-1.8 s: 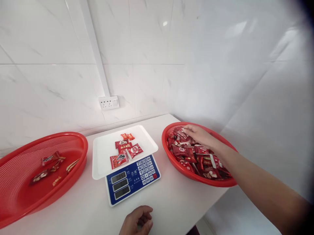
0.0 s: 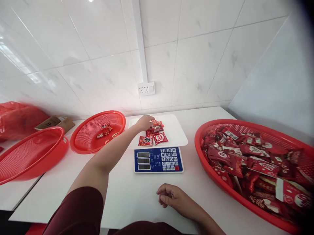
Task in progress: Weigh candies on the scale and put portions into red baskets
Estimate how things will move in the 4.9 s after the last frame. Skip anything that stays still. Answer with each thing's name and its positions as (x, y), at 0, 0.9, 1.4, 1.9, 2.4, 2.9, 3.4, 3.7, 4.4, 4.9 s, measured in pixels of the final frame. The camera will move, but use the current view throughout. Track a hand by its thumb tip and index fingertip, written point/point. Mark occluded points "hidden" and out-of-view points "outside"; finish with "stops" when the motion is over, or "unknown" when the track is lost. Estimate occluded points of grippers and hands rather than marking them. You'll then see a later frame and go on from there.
small orange-red candy: (153, 122) hidden hidden (150, 185) (158, 194) (154, 186) stops
red plastic basket: (32, 154) (32, 154) (32, 154) (32, 154) (32, 154) (32, 154) (88, 136) (96, 134) stops
red candy packet with black lettering: (146, 140) (146, 140) (146, 140) (146, 140) (146, 140) (146, 140) (146, 140) (146, 140) (147, 132) (142, 127)
left hand: (153, 123)/(155, 120) (150, 135)/(150, 130) (143, 131)/(144, 126) (152, 190)/(153, 185) (163, 205)/(163, 177) (101, 137)/(96, 128) (108, 144)/(107, 145) (123, 142)/(123, 136) (150, 138)/(153, 128) (146, 132)/(147, 129)
right hand: (158, 197)/(158, 197) (160, 198)/(158, 196) (160, 193)/(158, 193) (160, 192)/(156, 185) (157, 191)/(157, 195) (153, 180)/(156, 186) (152, 183)/(155, 189) stops

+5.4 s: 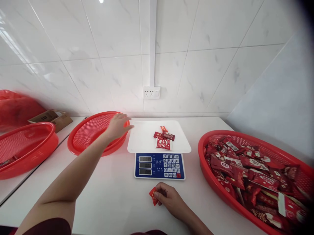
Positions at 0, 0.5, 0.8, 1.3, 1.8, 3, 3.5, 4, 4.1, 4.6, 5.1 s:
small orange-red candy: (154, 196) (155, 195) (154, 196) (153, 196) (152, 198) (152, 197) (152, 197) (152, 198) (153, 198) (159, 149) (153, 141)
red candy packet with white round logo: (163, 144) (162, 138) (149, 131) hidden hidden hidden hidden hidden hidden hidden hidden
slim red candy packet: (159, 135) (159, 135) (159, 135) (161, 142) (133, 128) hidden hidden hidden hidden hidden hidden
dark red candy packet: (169, 136) (169, 136) (169, 136) (169, 136) (169, 136) (134, 120) hidden hidden hidden hidden hidden
small orange-red candy: (164, 129) (164, 129) (164, 129) (164, 129) (164, 129) (164, 129) (157, 126) (126, 124) (119, 131) hidden hidden
left hand: (133, 125)/(131, 120) (167, 146)/(165, 127) (151, 136)/(153, 127) (155, 144)/(160, 135) (127, 127)/(128, 130) (134, 121)/(137, 120) (160, 127)/(155, 131) (128, 125)/(124, 124) (121, 130)/(116, 125) (145, 182)/(150, 184) (159, 198)/(160, 198)
right hand: (153, 192)/(154, 197) (154, 191)/(155, 195) (153, 194)/(153, 198) (153, 194)/(153, 198) (153, 196)/(152, 200) (153, 198)/(153, 200) (154, 197)/(153, 200) (153, 196)/(152, 199) (152, 196)/(152, 199) (159, 156)/(159, 146) (218, 173)/(212, 150)

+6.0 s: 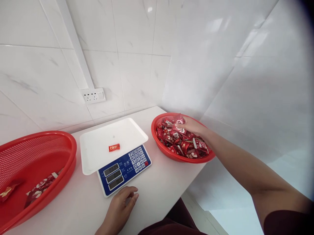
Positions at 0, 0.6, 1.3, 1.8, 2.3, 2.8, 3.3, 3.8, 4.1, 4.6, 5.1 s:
red candy packet with yellow print: hidden hidden hidden hidden (135, 139) (127, 141) stops
dark maroon candy packet: hidden hidden hidden hidden (124, 136) (112, 141) stops
right hand: (174, 125)/(172, 121) (169, 136)/(162, 133) (170, 145)/(162, 135) (171, 126)/(166, 121) (121, 135)/(120, 128) (141, 122)/(138, 113) (188, 131)/(187, 128) (182, 124)/(181, 122) (183, 114)/(181, 112) (186, 136)/(186, 137) (185, 133)/(183, 134)

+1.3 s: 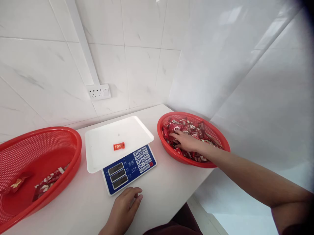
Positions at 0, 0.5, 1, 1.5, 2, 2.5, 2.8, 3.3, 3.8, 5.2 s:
red candy packet with yellow print: hidden hidden (140, 138) (132, 140) stops
dark maroon candy packet: hidden hidden (129, 135) (117, 139) stops
left hand: (141, 195)/(143, 192) (140, 196)/(142, 193) (138, 197)/(142, 193) (138, 195)/(141, 192) (140, 194)/(141, 191) (141, 195)/(142, 191) (141, 194)/(141, 191) (142, 197)/(144, 193) (143, 198)/(145, 194) (159, 174)/(161, 171)
right hand: (177, 146)/(169, 135) (179, 125)/(174, 120) (126, 133)/(125, 126) (147, 121)/(144, 111) (197, 132)/(196, 128) (191, 124)/(189, 122) (192, 113)/(190, 111) (194, 137)/(194, 137) (193, 133)/(191, 134) (194, 113)/(193, 110)

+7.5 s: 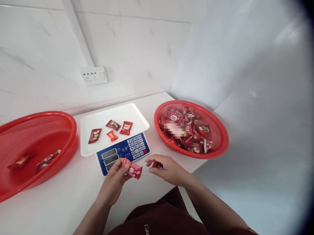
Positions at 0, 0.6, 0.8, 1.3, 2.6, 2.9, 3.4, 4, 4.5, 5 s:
red candy packet with white dots: (133, 169) (135, 175) (137, 179) (138, 182) (134, 192) (135, 189) (138, 175) (140, 177) (180, 136) hidden
red candy packet with white round logo: hidden (206, 140) (194, 130) (113, 126) stops
small dark red candy packet: (156, 164) (150, 153) (147, 148) (142, 139) (137, 152) (115, 134) stops
left hand: (129, 162)/(128, 165) (134, 165)/(134, 163) (135, 168)/(136, 167) (137, 173)/(137, 168) (139, 178)/(141, 176) (138, 176)/(141, 173) (140, 176)/(138, 171) (138, 174)/(137, 171) (136, 170)/(139, 168) (137, 170)/(140, 168)
right hand: (149, 170)/(145, 164) (205, 143)/(200, 140) (195, 123)/(195, 126) (130, 129)/(130, 124) (136, 149)/(140, 149) (128, 141)/(128, 133) (144, 174)/(141, 171) (138, 176)/(144, 180) (184, 139)/(183, 138) (186, 129)/(182, 122)

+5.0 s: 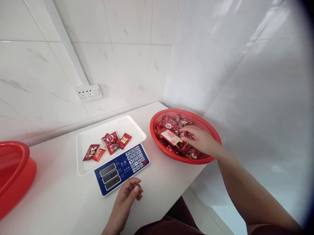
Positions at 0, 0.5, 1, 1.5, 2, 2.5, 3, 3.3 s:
small orange-red candy: hidden hidden hidden hidden hidden (182, 135) (148, 139) (116, 146)
left hand: (138, 185)/(140, 182) (140, 185)/(142, 183) (141, 185)/(142, 183) (140, 185)/(142, 183) (141, 185)/(142, 182) (142, 186)/(143, 184) (144, 193)/(145, 187) (142, 192)/(143, 186)
right hand: (181, 137)/(177, 131) (185, 131)/(177, 129) (192, 157)/(178, 146) (188, 147)/(174, 140) (175, 121)/(170, 112) (185, 137)/(183, 136) (148, 141)/(146, 141) (119, 145)/(113, 137)

